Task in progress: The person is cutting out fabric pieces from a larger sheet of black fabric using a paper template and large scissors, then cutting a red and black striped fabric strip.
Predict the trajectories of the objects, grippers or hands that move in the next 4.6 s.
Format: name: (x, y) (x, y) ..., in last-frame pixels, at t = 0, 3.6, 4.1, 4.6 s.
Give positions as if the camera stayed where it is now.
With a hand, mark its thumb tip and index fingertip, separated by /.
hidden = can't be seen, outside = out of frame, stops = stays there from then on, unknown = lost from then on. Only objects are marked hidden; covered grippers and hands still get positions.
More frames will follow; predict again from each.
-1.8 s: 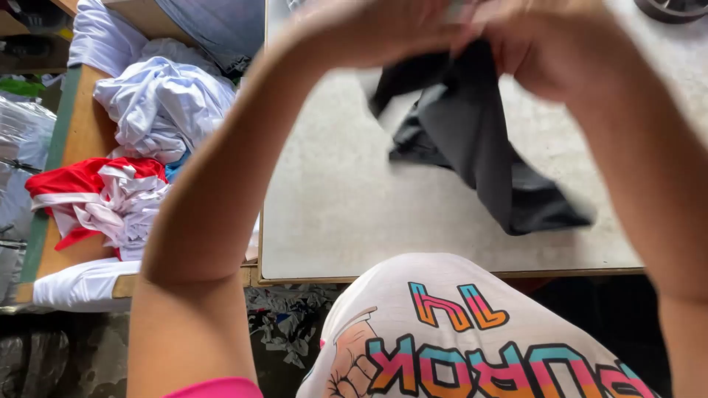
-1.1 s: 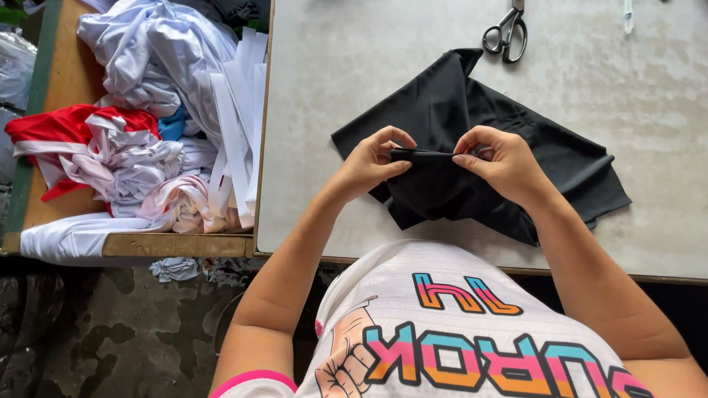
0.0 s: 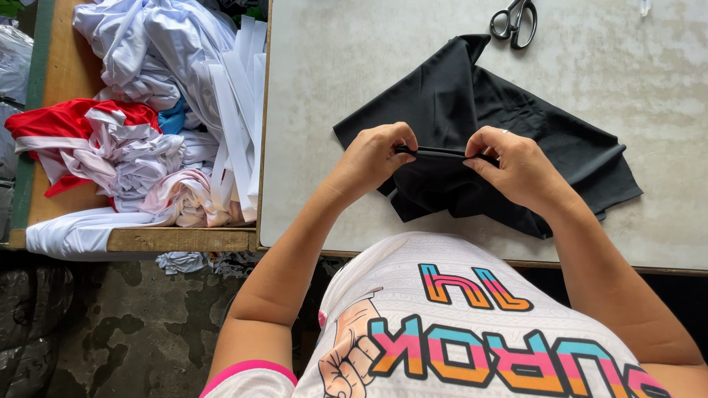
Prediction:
large black fabric sheet: (481, 138) hidden hidden (485, 115)

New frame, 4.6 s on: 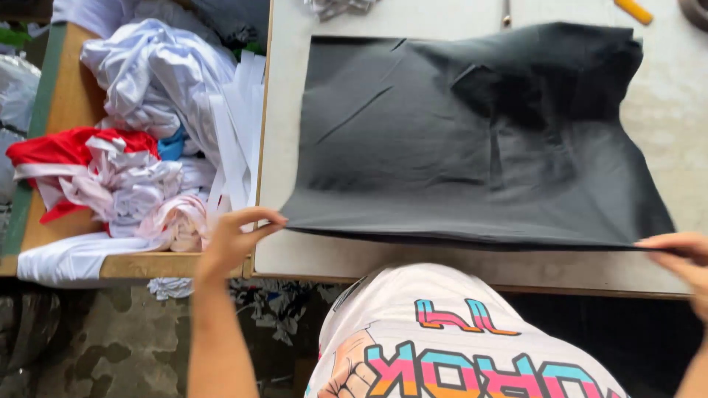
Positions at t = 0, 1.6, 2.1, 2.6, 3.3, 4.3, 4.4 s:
large black fabric sheet: (470, 144) (475, 134) (474, 127) (481, 157) (485, 139) (464, 177) (461, 183)
left hand: (280, 229)/(281, 226) (332, 82)/(332, 72) (330, 79)/(330, 67) (332, 85)/(334, 78) (370, 153)/(346, 123) (325, 219)/(315, 209) (321, 225)/(310, 222)

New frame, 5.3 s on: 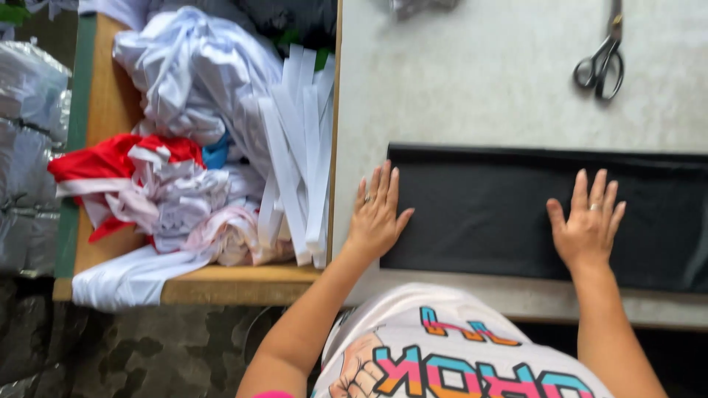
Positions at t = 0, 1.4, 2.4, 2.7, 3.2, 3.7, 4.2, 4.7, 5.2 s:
large black fabric sheet: (542, 216) (524, 222) stops
white rectangular template: hidden hidden outside outside outside (484, 52) (506, 244) (500, 216) (466, 225)
bunch of white fabric scraps: (423, 8) outside outside outside outside stops
left hand: (412, 209)/(396, 172) (364, 47)/(358, 13) (380, 28)/outside (381, 27)/outside (397, 15)/outside (452, 32)/(439, 22) (470, 234)/(476, 229) (413, 199)/(427, 194) (409, 239)/(411, 234)
right hand: (550, 203)/(584, 174) outside (502, 1)/outside outside (468, 29)/(472, 23) (502, 36)/(513, 45) (524, 217)/(531, 218) (554, 192)/(562, 191) (518, 253)/(514, 247)

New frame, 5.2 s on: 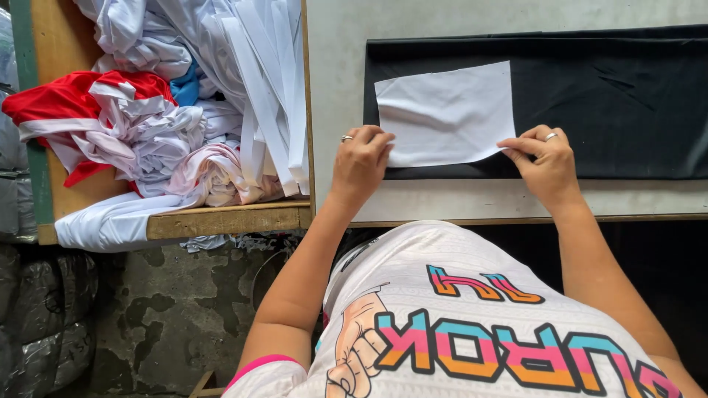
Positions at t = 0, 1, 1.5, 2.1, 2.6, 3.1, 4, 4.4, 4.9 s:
large black-handled scissors: outside outside outside outside outside outside (519, 243) (508, 218) (510, 220)
white rectangular template: (446, 116) (438, 128) (438, 128) (439, 126) (432, 131) stops
left hand: (387, 143)/(390, 137) (378, 164)/(369, 158) (378, 165)/(369, 158) (432, 150)/(419, 108) (455, 140)/(443, 91) (451, 145)/(440, 93) (491, 175)/(491, 111) stops
right hand: (505, 149)/(501, 142) (497, 161)/(496, 159) (498, 165)/(498, 161) (496, 170)/(498, 163) (564, 3)/outside outside (516, 275)/(499, 294) (494, 237)/(485, 265) (488, 245)/(501, 275)

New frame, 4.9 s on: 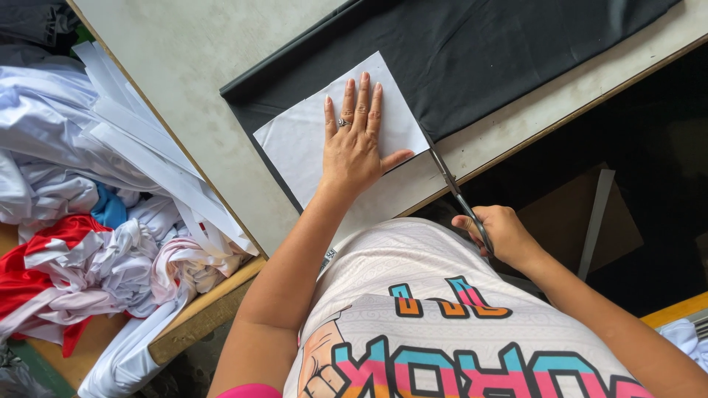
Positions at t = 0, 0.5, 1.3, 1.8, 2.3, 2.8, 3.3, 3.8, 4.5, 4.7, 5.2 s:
small folded black fabric piece: hidden hidden hidden hidden hidden hidden hidden hidden (236, 68) (267, 77) (319, 90)
large black-handled scissors: (456, 190) (450, 180) (436, 156) (420, 135) (408, 118) (396, 92) (382, 68) (387, 74) (590, 116) (655, 56) outside
white rectangular template: (338, 133) (338, 133) (338, 133) (338, 133) (338, 133) (338, 133) (338, 133) (338, 133) (280, 114) (293, 132) (291, 146)
left hand: (416, 152)/(379, 87) (415, 154)/(378, 87) (412, 156)/(374, 88) (412, 155)/(373, 88) (409, 156)/(371, 88) (409, 156)/(372, 87) (407, 155)/(371, 86) (400, 155)/(361, 87) (345, 120)/(293, 74) (352, 155)/(317, 101) (360, 151)/(297, 141)
right hand: (450, 219)/(477, 240) (440, 191)/(462, 224) (428, 173)/(456, 207) (415, 152)/(444, 187) (404, 132)/(434, 168) (396, 108)/(425, 147) (385, 79)/(411, 130) (391, 84)/(421, 129) (588, 130)/(566, 173) (626, 80)/(621, 101) outside

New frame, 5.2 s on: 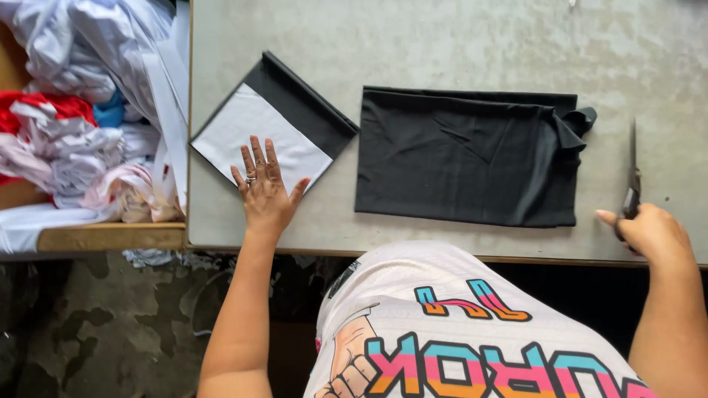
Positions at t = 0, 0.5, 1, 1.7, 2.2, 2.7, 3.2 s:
large black fabric sheet: (470, 157) (462, 158) (476, 92) stops
small folded black fabric piece: (293, 116) (283, 127) (288, 133) (288, 149) (286, 142) (280, 149) (254, 150)
white rectangular template: (260, 144) (259, 152) (290, 180) (323, 62) outside stops
left hand: (307, 180)/(266, 143) (301, 172)/(261, 144) (281, 162)/(279, 136) (285, 64)/(280, 46) (283, 109)/(279, 100) (270, 107)/(266, 97) (234, 110)/(238, 107)
right hand: (598, 213)/(623, 234) (470, 160)/(484, 118) (438, 113)/(440, 111) (338, 18)/(343, 18) (345, 120)/(344, 112) (352, 126)/(350, 118) (350, 131)/(341, 122)

